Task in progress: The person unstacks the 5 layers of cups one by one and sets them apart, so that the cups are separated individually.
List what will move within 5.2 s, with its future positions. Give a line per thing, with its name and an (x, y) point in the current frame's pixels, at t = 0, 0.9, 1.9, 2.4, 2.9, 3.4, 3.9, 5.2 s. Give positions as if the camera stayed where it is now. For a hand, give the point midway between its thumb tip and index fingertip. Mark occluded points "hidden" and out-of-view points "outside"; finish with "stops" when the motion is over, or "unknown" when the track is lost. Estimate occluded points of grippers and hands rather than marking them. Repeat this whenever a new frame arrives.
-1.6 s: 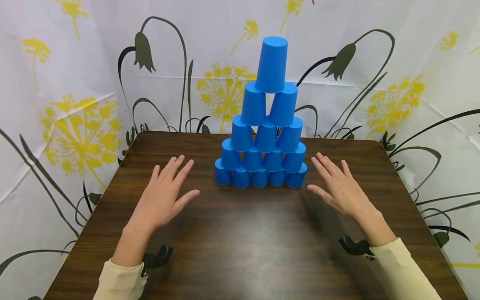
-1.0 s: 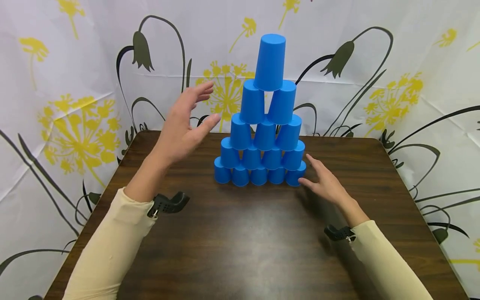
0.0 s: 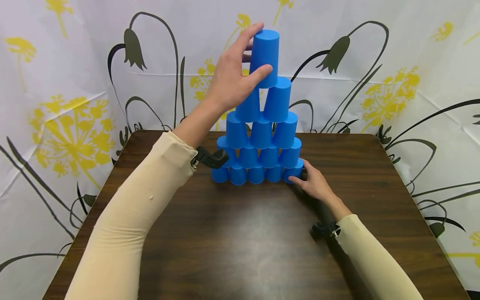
blue plastic cup: (265, 58) (211, 56) (115, 171) stops
left hand: (258, 48) (199, 50) (105, 163) (106, 168) (106, 169) (106, 170) (96, 147) (242, 90)

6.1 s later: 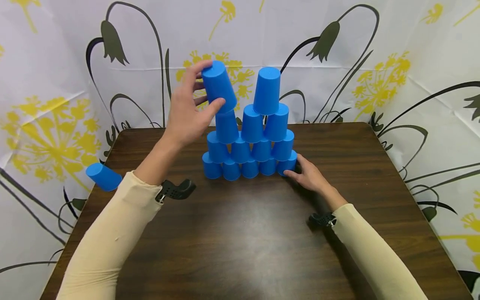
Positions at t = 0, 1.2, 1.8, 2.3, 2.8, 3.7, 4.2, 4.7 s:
blue plastic cup: (219, 87) (131, 172) (129, 175) (128, 175) (128, 175) (126, 171) stops
left hand: (210, 83) (121, 166) (118, 169) unknown

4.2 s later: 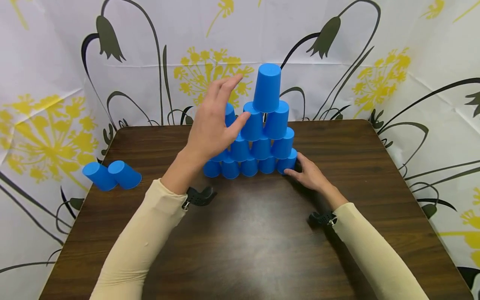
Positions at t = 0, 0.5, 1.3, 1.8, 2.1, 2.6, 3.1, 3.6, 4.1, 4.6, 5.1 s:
blue plastic cup: (267, 88) (268, 88) (266, 86) (219, 81) (171, 101) (152, 160) (152, 171) (150, 172) stops
left hand: (236, 97) (261, 82) (263, 84) (212, 80) (164, 99) (145, 155) (145, 167) (142, 166) (139, 166) (137, 166) (163, 145)

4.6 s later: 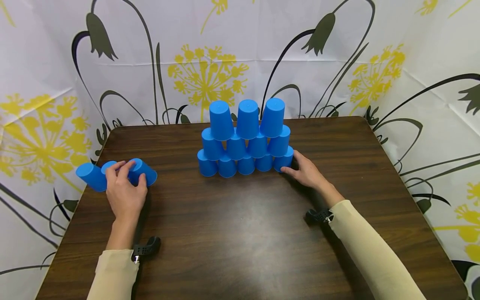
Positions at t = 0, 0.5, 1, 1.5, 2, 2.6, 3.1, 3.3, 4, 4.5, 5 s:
blue plastic cup: (221, 121) (221, 121) (221, 121) (221, 120) (182, 126) (166, 166) (166, 170) (166, 170) (165, 171) stops
left hand: (132, 166) (157, 144) (211, 114) (217, 115) (176, 125) (158, 163) (158, 166) (158, 167) (157, 168) (152, 159) (216, 126)

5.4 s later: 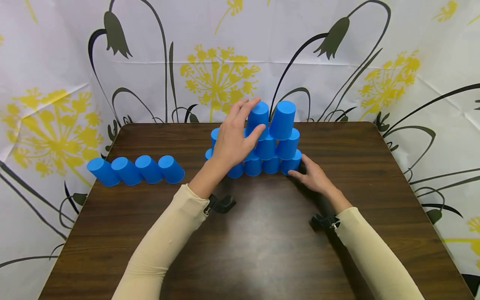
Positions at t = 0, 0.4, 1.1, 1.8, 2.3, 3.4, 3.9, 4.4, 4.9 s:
blue plastic cup: (258, 119) (258, 120) (226, 125) (108, 169) (93, 192) (95, 192) (94, 188) stops
left hand: (253, 113) (253, 116) (219, 120) (98, 161) (80, 186) (82, 188) (72, 172) (210, 142) (276, 119)

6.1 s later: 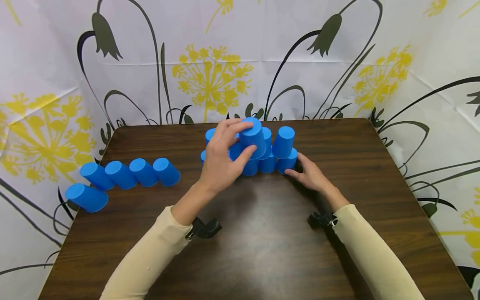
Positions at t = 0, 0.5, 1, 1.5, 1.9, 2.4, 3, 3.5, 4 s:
blue plastic cup: (253, 138) (137, 175) (111, 194) stops
left hand: (243, 136) (127, 172) (101, 189) (104, 190) (102, 190) (95, 190) (180, 161) (208, 144) (209, 142)

